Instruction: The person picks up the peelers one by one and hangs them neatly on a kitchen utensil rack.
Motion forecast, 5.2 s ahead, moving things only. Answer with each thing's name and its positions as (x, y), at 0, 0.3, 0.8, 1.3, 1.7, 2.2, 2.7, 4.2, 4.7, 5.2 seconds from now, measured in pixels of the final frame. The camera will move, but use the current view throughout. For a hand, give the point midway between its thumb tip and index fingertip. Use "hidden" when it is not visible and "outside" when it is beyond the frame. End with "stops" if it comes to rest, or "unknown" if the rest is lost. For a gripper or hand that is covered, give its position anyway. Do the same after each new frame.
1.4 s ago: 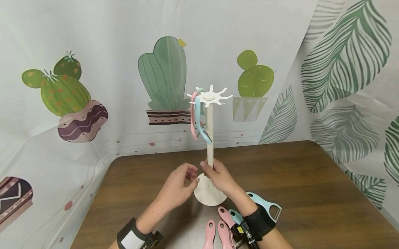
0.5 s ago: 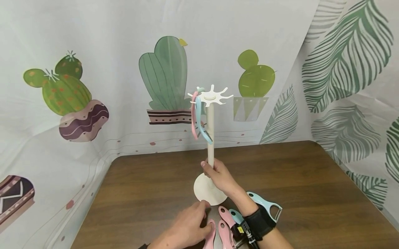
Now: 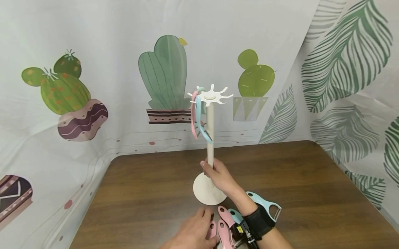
pink peeler: (212, 232) (212, 232) (211, 232) (211, 230) (207, 221) (210, 201) (205, 173) (207, 125) stops
left hand: (212, 226) (212, 229) (212, 230) (211, 230) (209, 213) (211, 190) (204, 161) (206, 115) (207, 114) (205, 122)

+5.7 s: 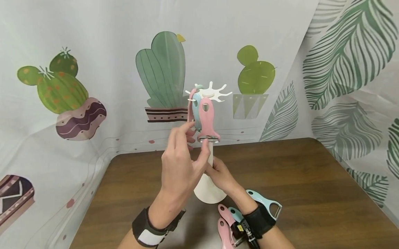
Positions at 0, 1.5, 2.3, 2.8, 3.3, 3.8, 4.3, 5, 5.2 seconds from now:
light blue peeler: (265, 202) (265, 202) (265, 202) (265, 202) (265, 202) (255, 197) stops
left hand: (195, 133) (222, 148) (216, 145) stops
right hand: (198, 166) (201, 165) (201, 166) (214, 170) (240, 183) (252, 198) (257, 203) (256, 202) (255, 200)

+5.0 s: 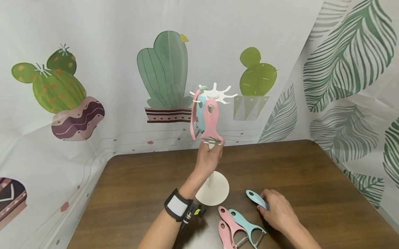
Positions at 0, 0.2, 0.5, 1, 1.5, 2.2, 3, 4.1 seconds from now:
light blue peeler: (261, 202) (260, 201) (257, 196) (250, 173) (247, 153) (239, 127) (234, 122) (227, 120)
right hand: (257, 203) (255, 202) (251, 195) (243, 170) (241, 152) (234, 126) (229, 121) (230, 135)

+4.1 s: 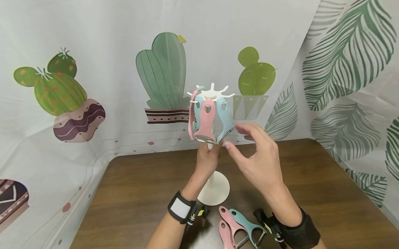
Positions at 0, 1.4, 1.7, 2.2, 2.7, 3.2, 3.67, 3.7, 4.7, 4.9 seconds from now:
light blue peeler: (246, 225) (246, 225) (242, 222) (241, 221) (242, 219) (244, 212) (249, 188) (249, 185) (251, 141) (251, 136)
right hand: (228, 135) (242, 214) (242, 218) (240, 222) (241, 221) (241, 213) (242, 186) (242, 183) (248, 139) (247, 134)

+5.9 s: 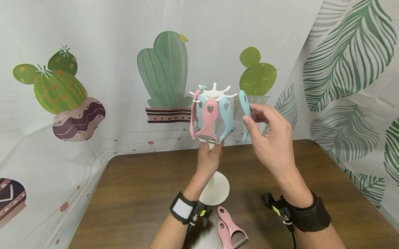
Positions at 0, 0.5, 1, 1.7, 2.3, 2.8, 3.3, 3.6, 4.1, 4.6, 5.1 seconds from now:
light blue peeler: (246, 114) (239, 112) (236, 113) (232, 115) stops
pink peeler: (231, 225) (231, 225) (231, 225) (231, 225) (231, 225) (231, 225) (231, 225) (231, 225) (231, 225) (227, 218) (227, 217)
right hand: (242, 112) (234, 110) (232, 112) (233, 121) (233, 140) (231, 160) (227, 181) (225, 193) (226, 207) (226, 214) (225, 219)

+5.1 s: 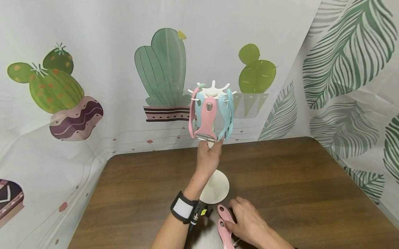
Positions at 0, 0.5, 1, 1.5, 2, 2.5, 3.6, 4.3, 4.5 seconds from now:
pink peeler: (227, 216) (229, 216) (231, 216) (230, 214) (235, 205) (242, 176) (256, 124) (255, 107) (253, 103)
right hand: (225, 218) (226, 219) (230, 219) (229, 218) (229, 205) (239, 176) (254, 122) (251, 103) (249, 99)

